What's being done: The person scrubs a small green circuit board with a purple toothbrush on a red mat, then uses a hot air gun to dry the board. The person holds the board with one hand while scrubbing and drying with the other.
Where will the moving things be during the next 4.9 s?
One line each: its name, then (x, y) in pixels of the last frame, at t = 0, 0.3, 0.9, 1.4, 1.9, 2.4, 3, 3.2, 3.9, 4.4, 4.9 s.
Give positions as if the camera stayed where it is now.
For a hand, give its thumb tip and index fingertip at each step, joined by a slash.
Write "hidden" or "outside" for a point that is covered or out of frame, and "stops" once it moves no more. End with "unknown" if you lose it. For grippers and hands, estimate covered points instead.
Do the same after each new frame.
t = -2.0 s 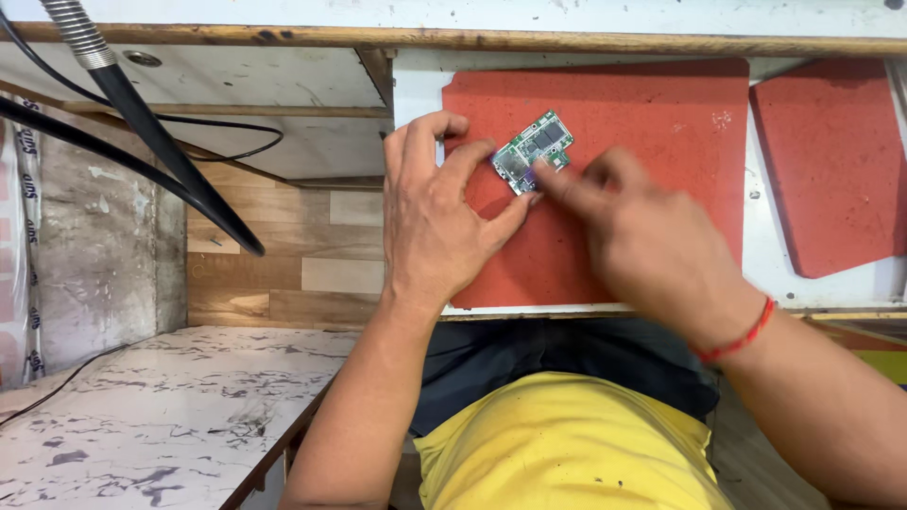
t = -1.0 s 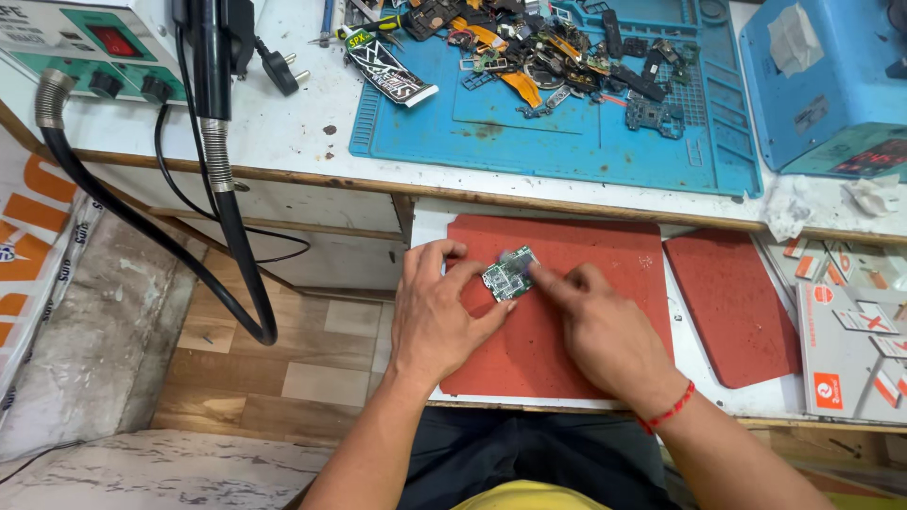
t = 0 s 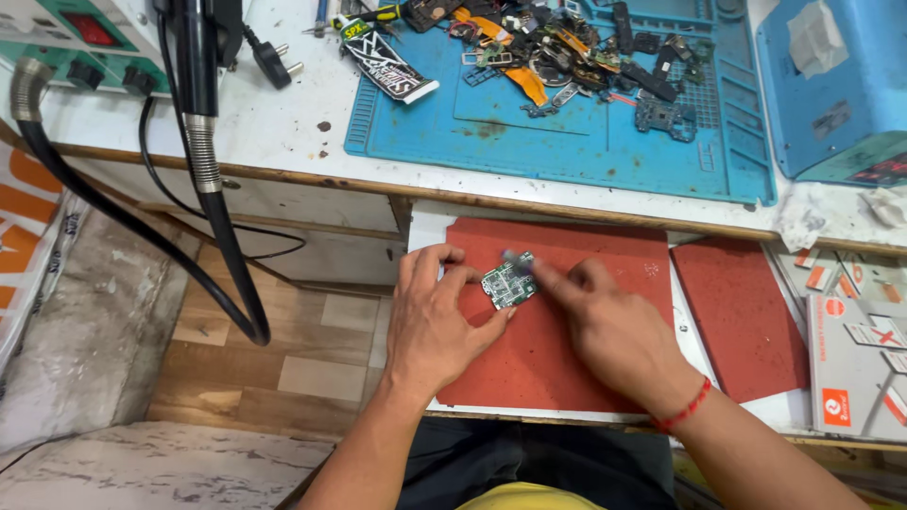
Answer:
purple and teal toothbrush: (526, 264) (515, 286) (522, 266) (524, 274) (531, 272) (513, 291) (535, 262) (534, 264) (538, 266) (531, 274) (525, 290)
left hand: (507, 314)/(478, 284) (502, 314)/(472, 269) (508, 314)/(481, 269) (507, 315)/(487, 264) (511, 320)/(483, 279) stops
right hand: (584, 310)/(537, 259) (567, 316)/(516, 277) (582, 297)/(534, 262) (581, 303)/(528, 267) (585, 324)/(536, 267) (562, 339)/(518, 294) (588, 310)/(546, 262) (591, 311)/(547, 264) (595, 311)/(549, 265) (588, 322)/(542, 275) (580, 335)/(525, 287)

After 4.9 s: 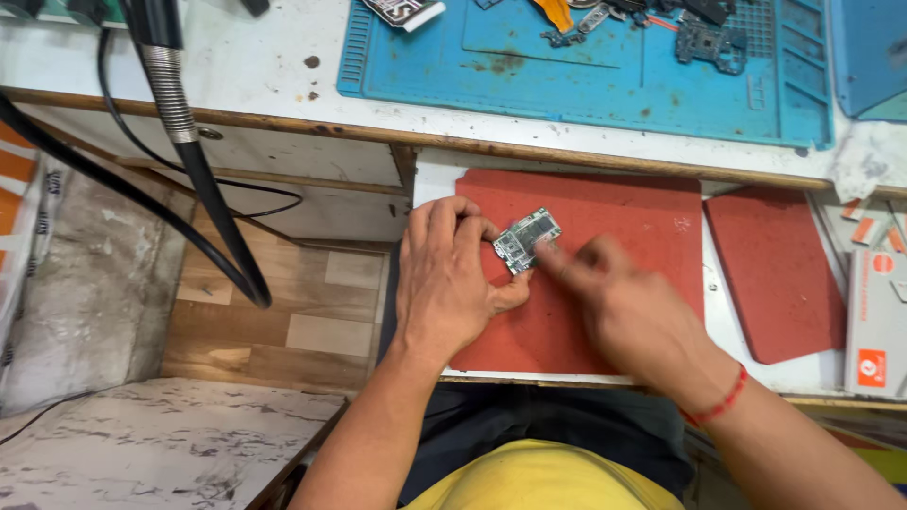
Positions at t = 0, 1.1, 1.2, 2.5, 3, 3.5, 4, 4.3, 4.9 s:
purple and teal toothbrush: (536, 245) (549, 220) (530, 251) (552, 229) (557, 232) (536, 236) (531, 255) (539, 255) (555, 230)
right hand: (595, 294)/(536, 242) (602, 283)/(554, 231) (589, 299)/(536, 247) (610, 281)/(566, 231) (614, 284)/(570, 232) (591, 280)/(543, 228) (600, 314)/(543, 259) (598, 309)/(547, 255) (595, 288)/(564, 231)

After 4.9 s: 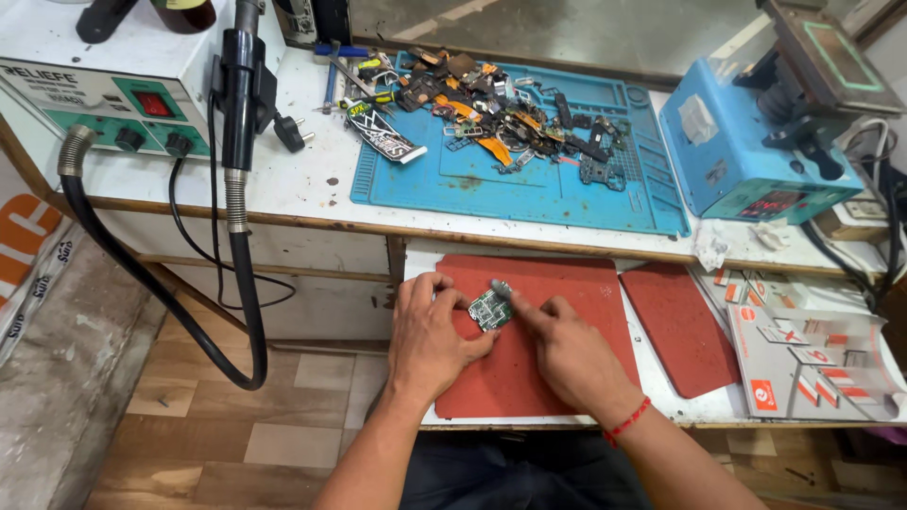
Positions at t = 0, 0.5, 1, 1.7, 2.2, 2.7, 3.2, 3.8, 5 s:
purple and teal toothbrush: (507, 293) (491, 304) (498, 289) (510, 302) (514, 289) (505, 295) (502, 308) (545, 269) (609, 285)
black hot air gun with hose: (241, 99) (241, 99) (241, 99) (241, 99) (241, 99) (241, 99) (241, 99) (241, 99) (487, 326)
left hand: (490, 337)/(465, 306) (490, 335)/(465, 306) (484, 337)/(459, 310) (487, 334)/(462, 311) (491, 334)/(467, 308) (490, 330)/(467, 302) (493, 329)/(469, 300) (502, 332)/(471, 299) (464, 378)/(427, 367)
right hand: (541, 334)/(514, 294) (538, 343)/(501, 306) (541, 323)/(506, 286) (561, 344)/(519, 301) (561, 325)/(526, 294) (558, 328)/(512, 302) (561, 331)/(509, 311) (569, 291)/(550, 261) (511, 339)/(513, 303)

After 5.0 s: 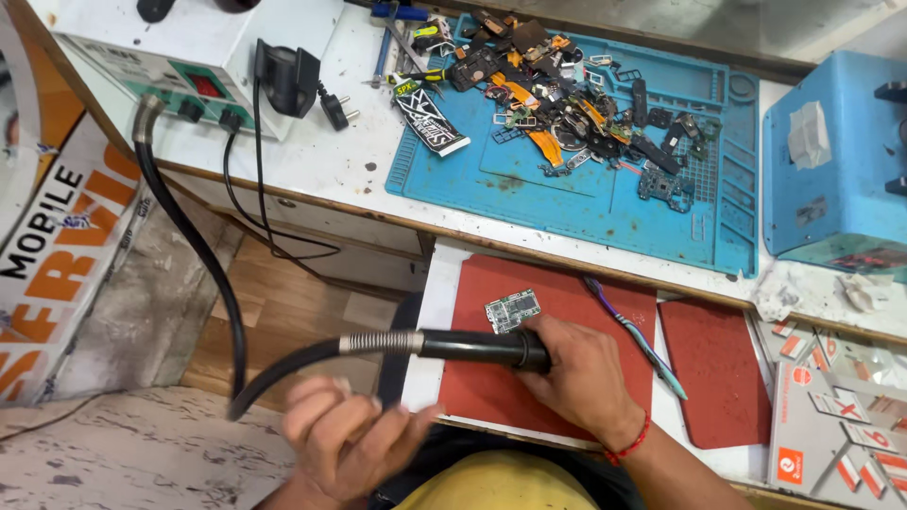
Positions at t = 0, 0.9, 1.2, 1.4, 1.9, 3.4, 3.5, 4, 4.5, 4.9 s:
black hot air gun with hose: (489, 347) (415, 341) (410, 328) (415, 335) (421, 320) (427, 333) (430, 342) (428, 340) (429, 330) (431, 342)
left hand: (439, 413)/(404, 399) (416, 313)/(440, 319) (411, 311)/(425, 316) (425, 316)/(432, 320) (418, 298)/(425, 304) (447, 317)/(448, 322) (441, 315)/(445, 322) (444, 321)/(444, 324) (447, 317)/(448, 320) (447, 324)/(447, 328)
right hand: (513, 361)/(523, 328) (568, 291)/(545, 274) (547, 329)/(521, 288) (545, 330)/(531, 293) (548, 310)/(534, 288) (551, 325)/(538, 292) stops

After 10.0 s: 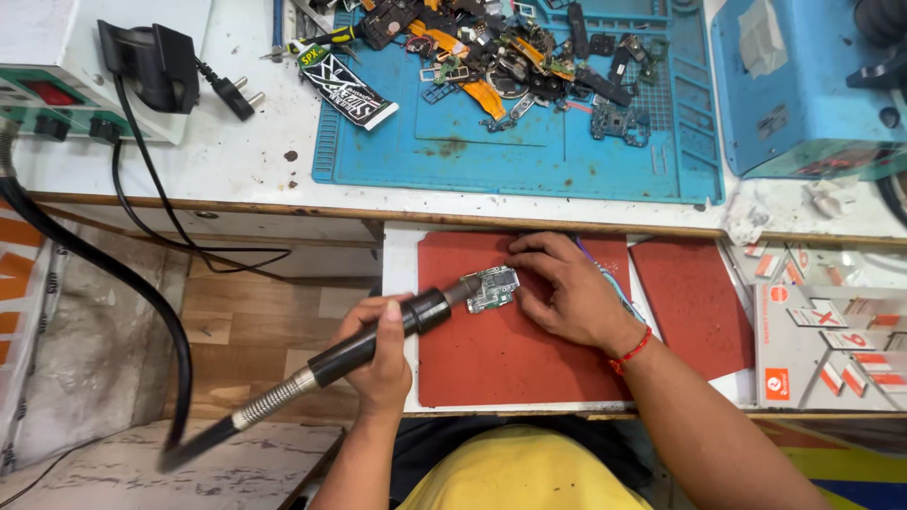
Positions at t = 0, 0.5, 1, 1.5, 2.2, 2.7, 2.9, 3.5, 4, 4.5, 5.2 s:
left hand: (397, 309)/(400, 315) (376, 306)/(380, 310) (392, 308)/(398, 313) (388, 311)/(395, 316) (403, 310)/(403, 311) (400, 310)/(405, 311) (394, 307)/(399, 307) (401, 320)/(404, 321) (403, 321)/(402, 326) (398, 323)/(399, 325) (392, 321)/(393, 327)
right hand: (522, 292)/(509, 258) (517, 288)/(508, 256) (516, 291)/(507, 259) (514, 296)/(504, 265) (515, 302)/(501, 269) (515, 304)/(500, 274) (516, 304)/(499, 274) (519, 303)/(500, 274) (516, 302)/(503, 271) stops

